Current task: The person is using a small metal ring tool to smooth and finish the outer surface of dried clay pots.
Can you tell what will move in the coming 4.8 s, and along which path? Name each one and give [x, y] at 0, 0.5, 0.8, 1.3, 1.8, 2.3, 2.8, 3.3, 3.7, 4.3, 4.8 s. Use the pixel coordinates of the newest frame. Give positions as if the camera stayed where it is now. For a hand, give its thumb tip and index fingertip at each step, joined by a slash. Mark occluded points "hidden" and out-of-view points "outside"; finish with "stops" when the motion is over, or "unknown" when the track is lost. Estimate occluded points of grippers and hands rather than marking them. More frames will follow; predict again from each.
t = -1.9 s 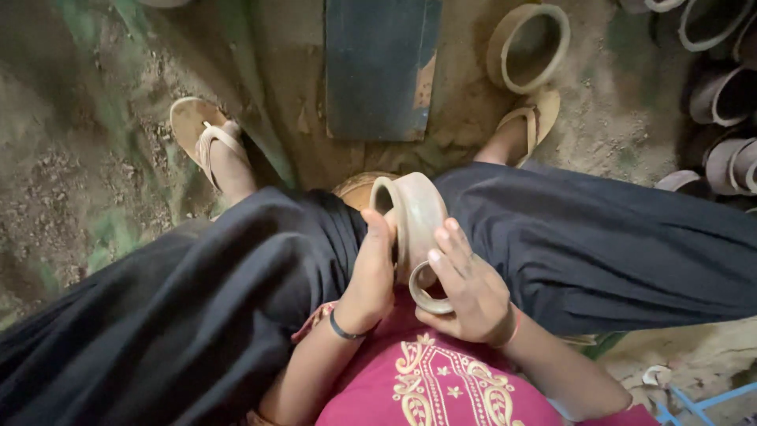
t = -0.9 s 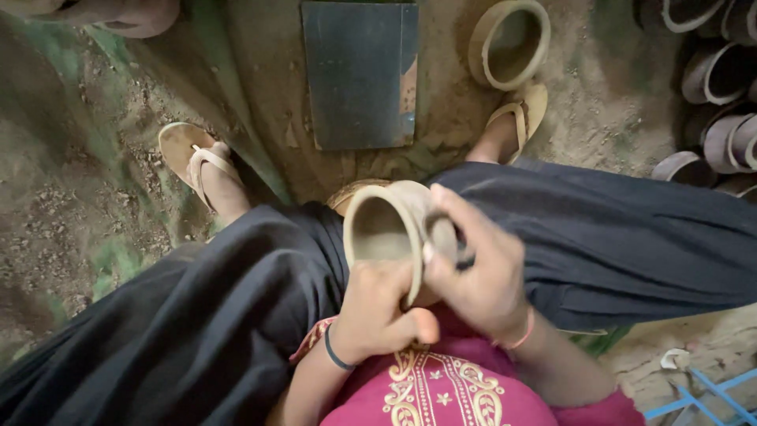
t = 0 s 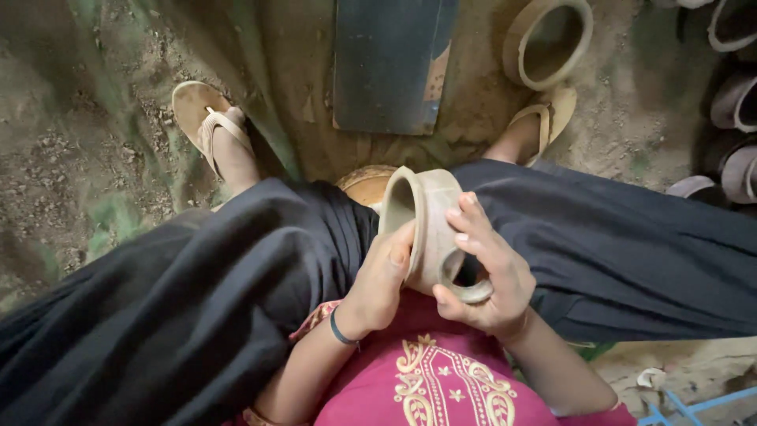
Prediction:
smooth beige clay pot: [420, 230] [423, 235] [420, 227] [430, 242] [435, 230] [431, 248] [422, 236] [460, 266] [448, 241] [420, 230] [432, 244]
small metal ring tool: [468, 277] [492, 259] [458, 251] [487, 242] [446, 285] [498, 265] [468, 262] [473, 192] [509, 232] [463, 260] [459, 268]
left hand: [399, 250]/[444, 215] [406, 266]/[447, 232] [430, 288]/[452, 240] [379, 254]/[462, 231] [389, 243]/[465, 228] [389, 234]/[465, 237] [417, 285]/[460, 249] [471, 321]/[459, 321] [451, 275]/[459, 277] [405, 266]/[447, 244] [432, 259]/[437, 276]
right hand: [432, 284]/[461, 235] [465, 277]/[465, 218] [424, 277]/[446, 211] [486, 228]/[460, 211] [411, 308]/[444, 243] [472, 289]/[469, 234] [439, 276]/[458, 220] [493, 176]/[449, 184] [500, 257]/[495, 183] [433, 264]/[467, 212] [456, 192]/[441, 167]

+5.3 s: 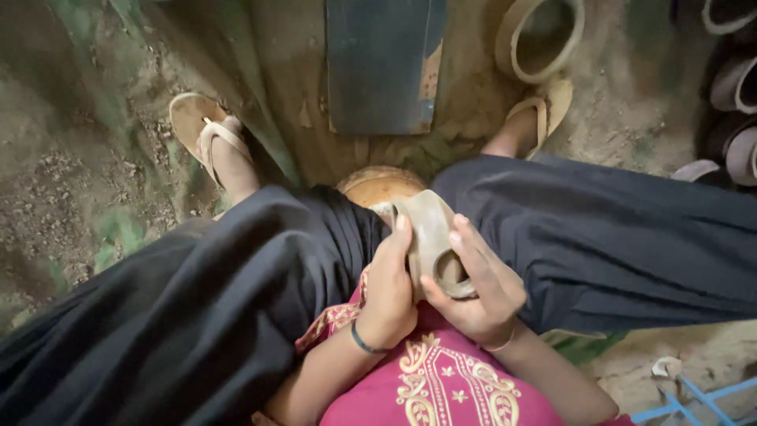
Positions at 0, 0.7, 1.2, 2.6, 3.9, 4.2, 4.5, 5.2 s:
smooth beige clay pot: [426, 234] [467, 250] [365, 167] [359, 57] [379, 78] [377, 92] [378, 101] [376, 82]
small metal ring tool: [455, 273] [432, 262] [418, 255] [474, 46] hidden [423, 70] [426, 79] [432, 98]
left hand: [401, 227]/[436, 227] [482, 326]/[459, 307] [316, 148]/[341, 136] [391, 96]/[385, 75] [406, 114]/[404, 78] [435, 101]/[393, 65] [428, 117]/[401, 71] [400, 137]/[392, 102]
right hand: [429, 268]/[460, 232] [503, 154]/[462, 151] [404, 258]/[398, 220] [484, 44]/[465, 30] [334, 46]/[336, 42] [439, 67]/[413, 53] [419, 30]/[398, 20] [342, 57]/[348, 34]

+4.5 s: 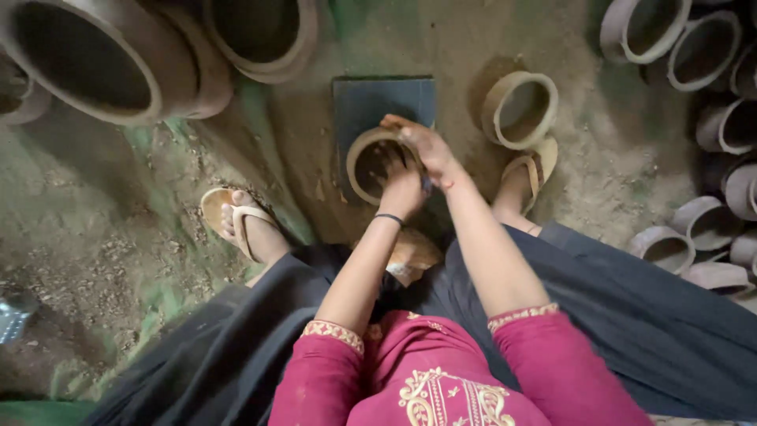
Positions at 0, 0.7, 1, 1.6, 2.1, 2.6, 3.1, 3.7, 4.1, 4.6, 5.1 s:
smooth beige clay pot: [383, 167] [382, 148] [380, 162] [383, 161] [377, 168] [387, 163] [372, 137] [377, 147] [393, 121] [403, 198] [457, 297]
small metal ring tool: [421, 152] [429, 163] [432, 167] [424, 152] [422, 142] [419, 132] [416, 122] [418, 132] [410, 191] [481, 178] [505, 267]
left hand: [428, 175]/[402, 139] [406, 190]/[397, 161] [422, 169]/[394, 138] [422, 171]/[399, 139] [417, 182]/[417, 158] [410, 193]/[412, 187] [388, 150]/[377, 123] [355, 147]/[343, 121] [368, 140]/[331, 123] [383, 163]/[386, 185] [384, 288]/[415, 290]
right hand: [410, 119]/[394, 106] [349, 147]/[353, 125] [451, 158]/[424, 148] [437, 142]/[413, 130] [338, 163]/[346, 162] [369, 155]/[351, 131] [415, 119]/[420, 99] [408, 147]/[413, 110] [409, 190]/[410, 173] [481, 183]/[485, 147] [488, 305]/[473, 255]

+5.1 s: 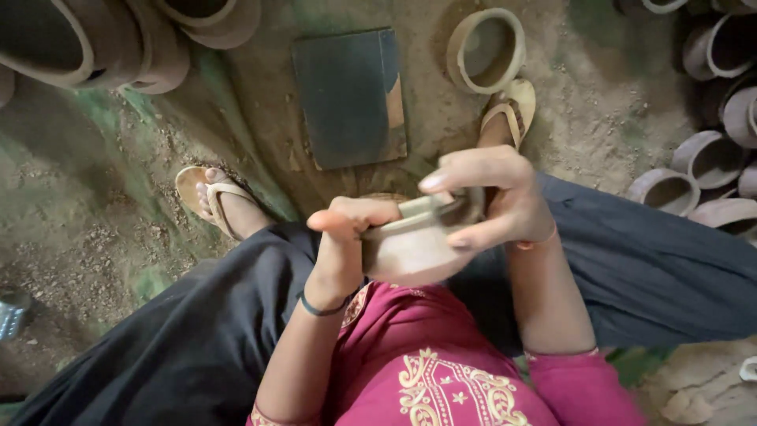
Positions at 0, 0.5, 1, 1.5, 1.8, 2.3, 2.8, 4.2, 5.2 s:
smooth beige clay pot: [416, 243] [394, 223] [419, 248] [349, 186] [164, 7] hidden hidden hidden outside
small metal ring tool: [459, 204] [427, 228] [476, 207] [533, 192] [558, 186] hidden hidden hidden hidden
left hand: [324, 226]/[381, 244] [360, 226]/[403, 231] [319, 213]/[369, 261] [243, 202]/[313, 188] outside/[195, 19] unknown
right hand: [448, 247]/[424, 194] [418, 257]/[402, 207] [498, 229]/[483, 158] [474, 185]/[443, 158] [603, 180]/[537, 167] outside [642, 311]/[631, 293] [669, 395]/[665, 363] unknown

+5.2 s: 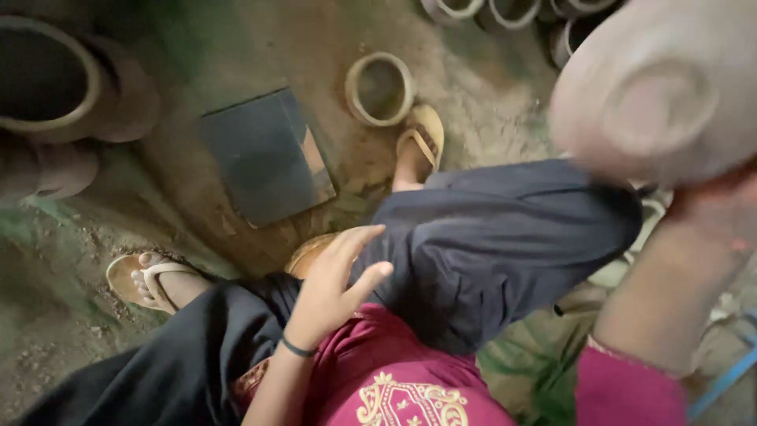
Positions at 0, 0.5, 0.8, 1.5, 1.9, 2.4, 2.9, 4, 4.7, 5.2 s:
small metal ring tool: hidden [403, 243] [368, 306] [362, 199] [385, 289] [362, 245] [345, 227] hidden [391, 301] [345, 257]
pinkish clay pot with seam marks: hidden [349, 268] [316, 280] [354, 261] [328, 279] [354, 291] [325, 276] [345, 297] [339, 322] [369, 320]
left hand: [384, 260]/[374, 228] [284, 291]/[341, 243] [269, 319]/[327, 237] [369, 334]/[378, 290] [291, 309]/[344, 240] [401, 347]/[409, 327] [336, 341]/[346, 260] [389, 365]/[398, 317] [384, 396]/[366, 289] [412, 360]/[412, 311]

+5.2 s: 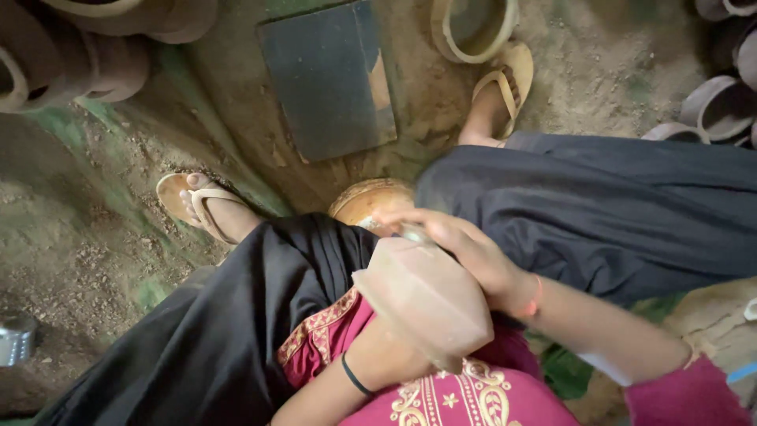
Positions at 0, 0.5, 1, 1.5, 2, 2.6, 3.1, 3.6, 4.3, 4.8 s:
small metal ring tool: [414, 234] [464, 304] [473, 318] [460, 308] [473, 320] [449, 198] [459, 268] [424, 260] [418, 289] [427, 271]
pinkish clay pot with seam marks: [422, 301] [384, 273] [397, 306] [377, 285] [393, 300] [361, 230] [385, 249] [400, 263] [392, 246] [388, 241]
left hand: [466, 349]/[473, 300] [332, 324]/[388, 221] [434, 400]/[433, 279] [316, 342]/[393, 239] [447, 389]/[428, 275] [285, 241]/[325, 209] [312, 239]/[357, 211] [338, 255]/[376, 229] [322, 241]/[362, 212] [325, 238]/[351, 209]
right hand: [434, 231]/[387, 224] [459, 309]/[421, 244] [483, 351]/[437, 291] [474, 320]/[426, 233] [472, 352]/[440, 284] [483, 217]/[431, 161] [455, 300]/[446, 217] [420, 299]/[406, 218] [394, 305]/[409, 241] [401, 288]/[416, 233]

